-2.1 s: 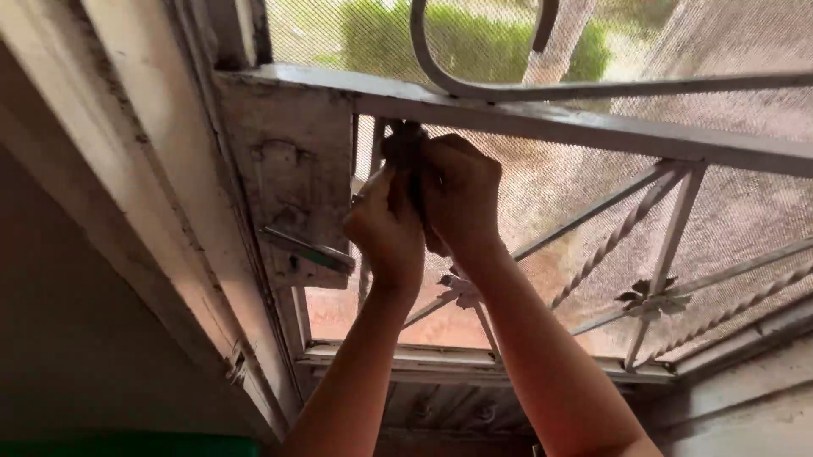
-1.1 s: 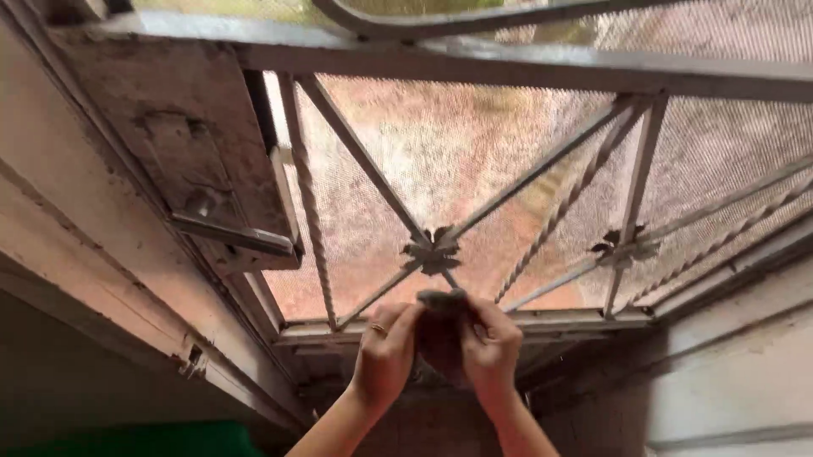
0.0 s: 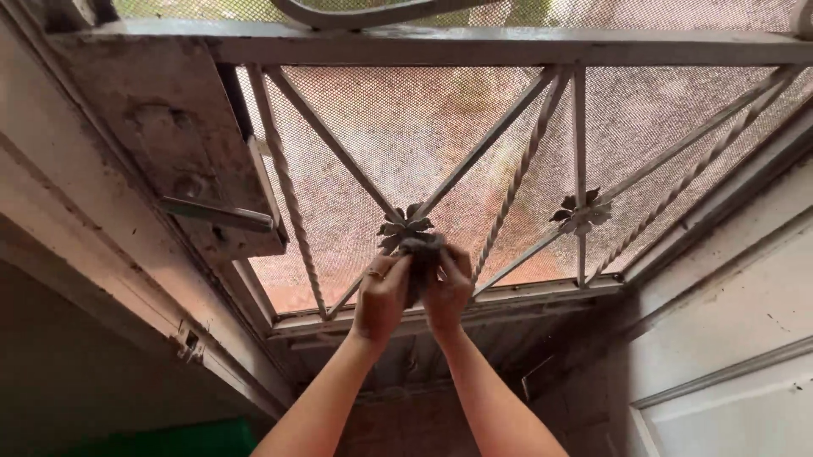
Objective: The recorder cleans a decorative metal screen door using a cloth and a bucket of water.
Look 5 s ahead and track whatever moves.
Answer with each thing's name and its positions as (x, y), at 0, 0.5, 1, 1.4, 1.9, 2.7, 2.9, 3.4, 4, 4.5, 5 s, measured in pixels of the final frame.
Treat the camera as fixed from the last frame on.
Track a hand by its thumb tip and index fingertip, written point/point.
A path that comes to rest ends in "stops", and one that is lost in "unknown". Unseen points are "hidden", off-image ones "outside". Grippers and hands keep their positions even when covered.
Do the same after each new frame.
dark gray cloth: (422, 256) (418, 245) (429, 263) (417, 268) (381, 253) (444, 290) (480, 299) (585, 286) (586, 239) (614, 229) (576, 243)
left hand: (403, 269)/(406, 255) (404, 264)/(410, 248) (407, 283)/(415, 265) (392, 275)/(400, 259) (369, 249)/(370, 239) (426, 294)/(435, 281) (470, 295)/(479, 282) (531, 225)/(511, 191) (517, 201)/(515, 180) stops
right hand: (424, 261)/(430, 246) (432, 231)/(425, 220) (444, 255)/(446, 244) (437, 251)/(427, 252) (392, 262)/(392, 265) (456, 295)/(455, 285) (482, 309)/(481, 285) (617, 271)/(606, 263) (606, 228)/(612, 224) (610, 226)/(619, 222) (620, 210)/(619, 206)

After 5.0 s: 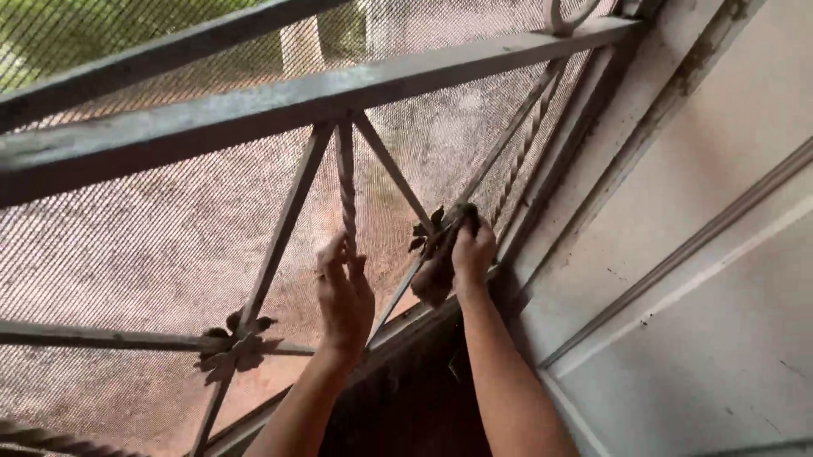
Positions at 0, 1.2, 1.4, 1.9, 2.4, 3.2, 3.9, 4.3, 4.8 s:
dark gray cloth: (440, 261) (528, 132) (522, 149) (464, 221) (518, 151) (465, 233) (461, 234) (450, 249) (475, 243)
left hand: (361, 257)/(344, 234) (383, 228)/(390, 213) (385, 228)/(390, 211) (393, 234)/(390, 215) (395, 240)/(390, 214) (396, 242)/(393, 216) stops
right hand: (468, 216)/(466, 211) (542, 72)/(563, 75) (537, 72)/(555, 82) (461, 194)/(469, 197) (532, 87)/(546, 89) (464, 205)/(458, 211) (456, 206)/(461, 210) (447, 222)/(438, 228) (495, 212)/(478, 201)

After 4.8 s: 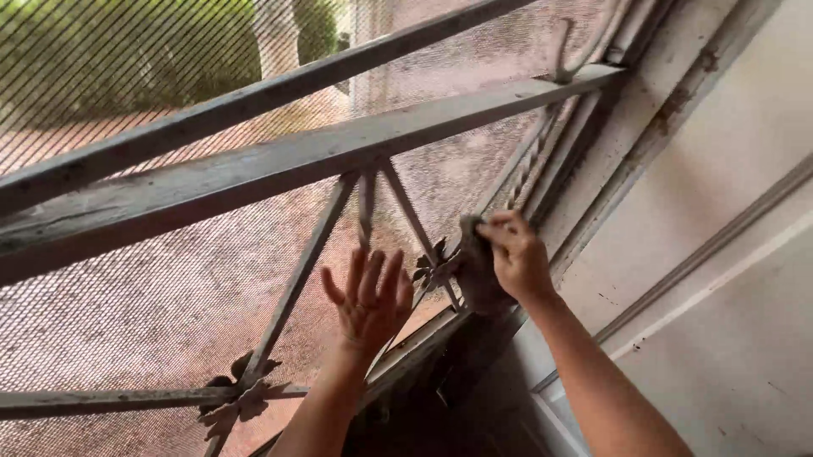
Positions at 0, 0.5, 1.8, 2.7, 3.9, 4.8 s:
dark gray cloth: (476, 269) (393, 213) (520, 234) (483, 247) (446, 268) (403, 331)
left hand: (404, 270)/(402, 250) (405, 277)/(392, 257) (485, 280)/(490, 257) (478, 289)/(468, 245) (429, 274)/(429, 263) (427, 276)/(426, 270)
right hand: (494, 239)/(479, 228) (384, 186)/(389, 166) (563, 198)/(548, 186) (486, 201)/(489, 209) (438, 277)/(444, 272) (401, 313)/(407, 316)

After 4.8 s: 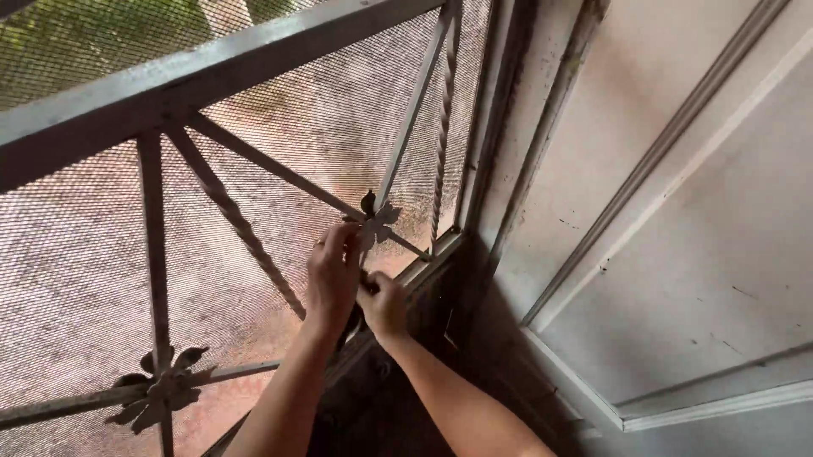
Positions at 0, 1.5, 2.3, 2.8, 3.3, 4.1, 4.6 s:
dark gray cloth: (361, 294) (398, 264) (413, 278) (410, 275) (408, 274) (403, 273) (423, 276)
left hand: (360, 238)/(358, 231) (396, 299)/(386, 264) (404, 309)/(403, 268) (394, 298)/(400, 254) (392, 301)/(391, 267) (389, 301)/(378, 276) (397, 299)/(390, 272)
right hand: (355, 277)/(364, 278) (397, 239)/(395, 236) (414, 256)/(412, 251) (412, 261)/(416, 253) (412, 258)/(414, 250) (405, 247)/(402, 238) (425, 256)/(427, 254)

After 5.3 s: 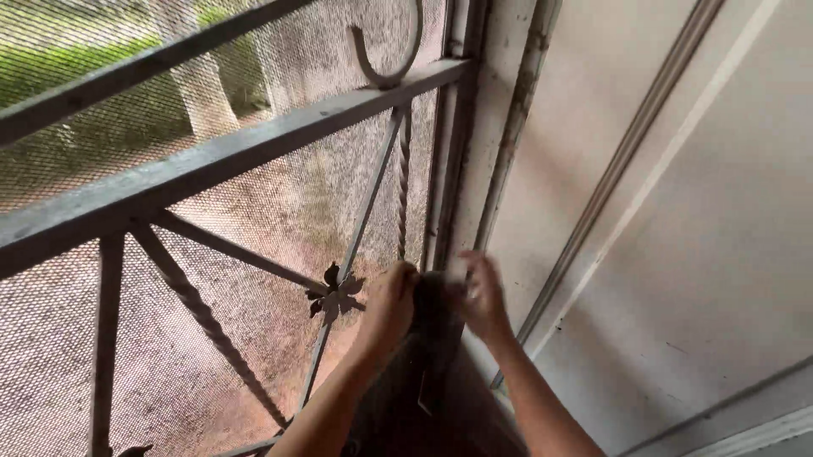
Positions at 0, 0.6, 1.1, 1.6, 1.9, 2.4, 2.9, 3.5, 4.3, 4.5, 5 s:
dark gray cloth: (432, 302) (411, 150) (407, 199) (403, 189) (400, 174) (404, 212) (405, 252) (417, 316) (401, 256) (403, 266) (396, 295)
left hand: (415, 275)/(414, 272) (381, 190)/(383, 161) (391, 202)/(390, 175) (386, 202)/(387, 178) (383, 205)/(385, 181) (387, 201)/(386, 180) (381, 204)/(385, 182) (404, 254)/(408, 243) (404, 275)/(391, 259) (407, 282)/(397, 263) (408, 309)/(397, 295)
right hand: (446, 285)/(459, 258) (422, 110)/(430, 102) (409, 178)/(418, 180) (400, 175)/(407, 178) (394, 153)/(407, 153) (400, 193)/(406, 193) (404, 239)/(408, 230) (411, 309)/(420, 289) (410, 255)/(411, 245) (405, 266)/(409, 261) (404, 294)/(406, 286)

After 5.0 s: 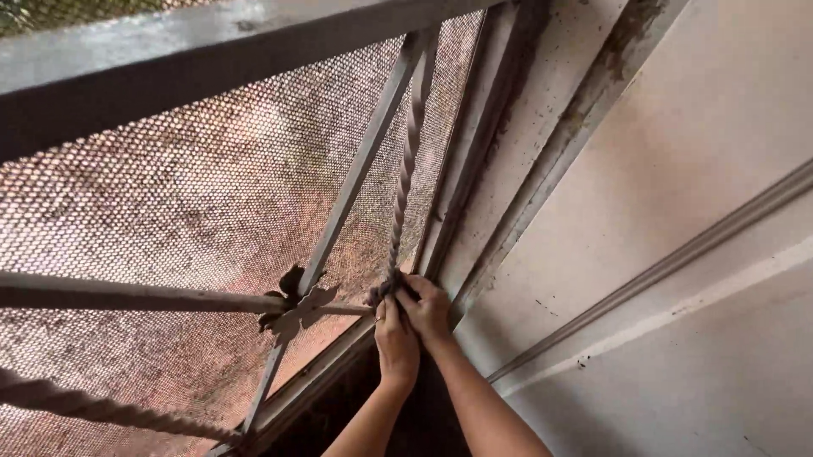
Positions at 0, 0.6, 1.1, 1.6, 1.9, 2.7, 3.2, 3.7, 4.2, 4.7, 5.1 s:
dark gray cloth: (387, 289) (404, 325) (517, 54) (485, 115) (462, 176) (449, 217) (437, 250) (424, 271) (446, 230) (397, 308) (333, 387)
left hand: (400, 309)/(388, 290) (402, 343)/(405, 326) (512, 140)/(496, 75) (488, 176)/(473, 130) (468, 219)/(454, 182) (434, 263)/(434, 223) (430, 287)/(428, 256) (424, 305)/(425, 276) (433, 278)/(428, 242) (378, 361)/(380, 322) (307, 448)/(316, 405)
right hand: (397, 288)/(401, 277) (411, 318)/(411, 311) (527, 62)/(547, 47) (479, 119)/(488, 122) (460, 176)/(466, 178) (456, 223)/(455, 221) (444, 253)/(445, 251) (432, 271)/(435, 272) (444, 241)/(450, 226) (402, 307)/(405, 310) (345, 373)/(350, 376)

